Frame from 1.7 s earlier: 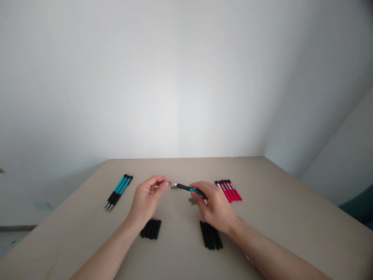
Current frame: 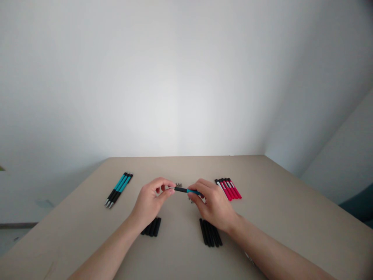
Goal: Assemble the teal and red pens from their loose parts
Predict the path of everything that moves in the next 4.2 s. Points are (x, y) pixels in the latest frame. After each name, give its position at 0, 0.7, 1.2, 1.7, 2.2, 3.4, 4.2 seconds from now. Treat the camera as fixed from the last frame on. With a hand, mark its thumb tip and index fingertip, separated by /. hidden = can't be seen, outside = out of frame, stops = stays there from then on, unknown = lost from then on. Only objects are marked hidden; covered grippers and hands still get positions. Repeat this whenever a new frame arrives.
left hand: (172, 190)/(174, 188) (172, 188)/(173, 188) (174, 189)/(173, 186) (173, 186)/(168, 198) (170, 186)/(170, 196) (173, 189)/(173, 188) (172, 190)/(171, 199)
right hand: (191, 194)/(188, 193) (194, 193)/(192, 194) (195, 193)/(193, 192) (193, 193)/(190, 194) (193, 193)/(194, 202) (190, 196)/(189, 195) (190, 196)/(194, 207)

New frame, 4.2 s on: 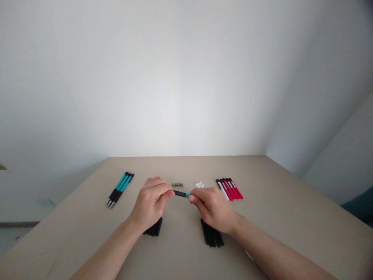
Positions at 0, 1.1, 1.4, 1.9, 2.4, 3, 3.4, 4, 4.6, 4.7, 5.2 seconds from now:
teal pen with black grip: (188, 195) (187, 195) (187, 194) (181, 192) (166, 172) (182, 186) (148, 180) (145, 181) (134, 183) stops
left hand: (173, 190)/(172, 199) (171, 189)/(168, 201) (179, 197)/(176, 194) (173, 191)/(171, 202) (162, 180)/(163, 183) (176, 193)/(174, 198) (146, 184)/(144, 186) (142, 185)/(142, 185) (130, 189)/(127, 190) stops
right hand: (191, 197)/(195, 207) (190, 197)/(192, 205) (189, 198)/(189, 197) (190, 194)/(189, 190) (197, 188)/(199, 171) (196, 185)/(195, 175) (198, 187)/(195, 177) (199, 188)/(193, 181) (198, 190)/(193, 184) stops

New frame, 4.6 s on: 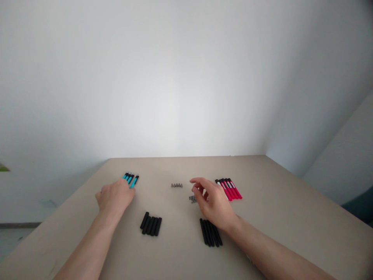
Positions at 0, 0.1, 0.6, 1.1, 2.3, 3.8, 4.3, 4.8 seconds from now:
left hand: (129, 189)/(126, 190) (129, 189)/(126, 190) (128, 189)/(126, 188) (128, 188)/(125, 188) (130, 185)/(125, 179) (128, 187)/(125, 181) (129, 186)/(126, 181) (153, 178)/(156, 177)
right hand: (196, 189)/(190, 184) (196, 189)/(190, 184) (196, 189)/(190, 186) (196, 191)/(190, 187) (195, 191)/(189, 188) (204, 183)/(198, 181) (210, 179)/(205, 177) (231, 176)/(229, 178)

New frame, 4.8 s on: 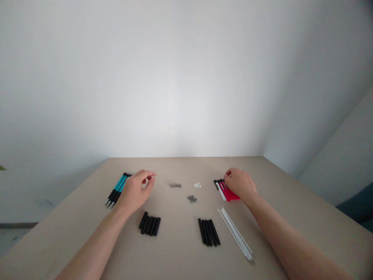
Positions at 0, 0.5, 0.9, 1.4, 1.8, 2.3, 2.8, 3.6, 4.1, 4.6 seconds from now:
white pen barrel with black end: (220, 191) (221, 192) (213, 185) (186, 195) (176, 189) (169, 181) (173, 186) stops
thin white ink refill: (234, 235) (234, 235) (234, 235) hidden hidden hidden (234, 235) (216, 213) (213, 211) (211, 208)
left hand: (153, 178)/(155, 177) (161, 181)/(163, 187) (164, 184)/(165, 190) (179, 202)/(181, 189) (173, 193)/(172, 199) (170, 187)/(165, 198) (173, 190)/(166, 201) (174, 193)/(175, 197) stops
right hand: (229, 177)/(227, 178) (217, 182)/(219, 185) (215, 185)/(216, 188) (184, 200)/(186, 197) (187, 193)/(182, 190) (194, 182)/(193, 186) (224, 207)/(223, 209) (207, 192)/(206, 197) (204, 192)/(202, 194) (202, 186)/(202, 187)

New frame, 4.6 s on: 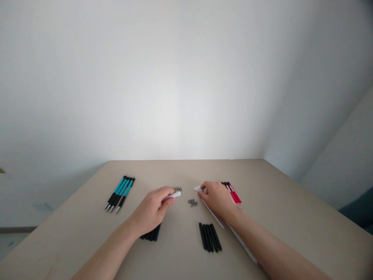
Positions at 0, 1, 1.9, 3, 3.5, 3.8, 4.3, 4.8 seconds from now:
white pen barrel with black end: (174, 194) (174, 200) (173, 195) hidden (171, 194) (171, 198) (162, 198) (170, 193)
thin white ink refill: (212, 212) (212, 212) (201, 203) (183, 201) (186, 193) (183, 195) (168, 179) (176, 188)
small white plastic pen insert: (200, 190) (183, 198) hidden hidden hidden hidden hidden hidden
left hand: (175, 198)/(176, 201) (177, 202)/(178, 206) (172, 198)/(176, 202) (177, 203)/(188, 200) (172, 196)/(174, 202) (175, 199)/(178, 199) (167, 185)/(171, 189) (172, 191)/(169, 203)
right hand: (203, 191)/(202, 191) (183, 201)/(188, 201) (209, 202)/(208, 207) (188, 201)/(190, 204) (194, 195)/(193, 196) (188, 201)/(188, 193) (197, 203)/(194, 205) (196, 206)/(195, 209)

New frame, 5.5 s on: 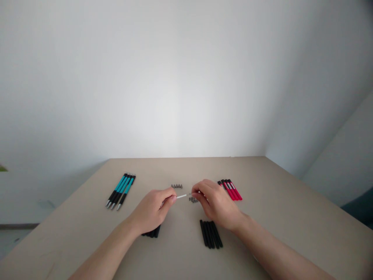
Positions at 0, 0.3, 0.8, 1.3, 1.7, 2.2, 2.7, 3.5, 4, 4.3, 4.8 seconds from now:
thin white ink refill: (182, 196) (182, 197) (179, 201) (179, 198) (178, 195) (177, 190) (176, 191) (176, 192) (179, 199) (180, 201) hidden
small metal spring: (190, 194) (189, 195) (183, 199) (180, 201) (180, 195) (178, 189) (177, 190) (177, 191) (181, 198) (182, 200) hidden
black lower pen tube: (203, 233) (203, 233) (203, 233) (203, 233) (203, 233) (203, 233) (203, 233) (200, 229) (194, 202) (194, 200) (190, 202)
left hand: (176, 197)/(170, 210) (176, 198)/(171, 210) (179, 205)/(179, 206) (181, 203)/(181, 208) (176, 197)/(169, 209) (173, 194)/(166, 204) (173, 194)/(169, 205) (174, 194)/(170, 206) (176, 200)/(169, 212) (177, 202)/(169, 213) (178, 204)/(174, 216)
right hand: (196, 193)/(194, 198) (193, 195)/(192, 199) (188, 200)/(183, 200) (186, 200)/(181, 201) (195, 189)/(190, 185) (204, 187)/(200, 190) (204, 252)/(194, 219) (201, 232)/(185, 207) (194, 204)/(189, 191) (194, 200)/(191, 193) (191, 203)/(187, 196)

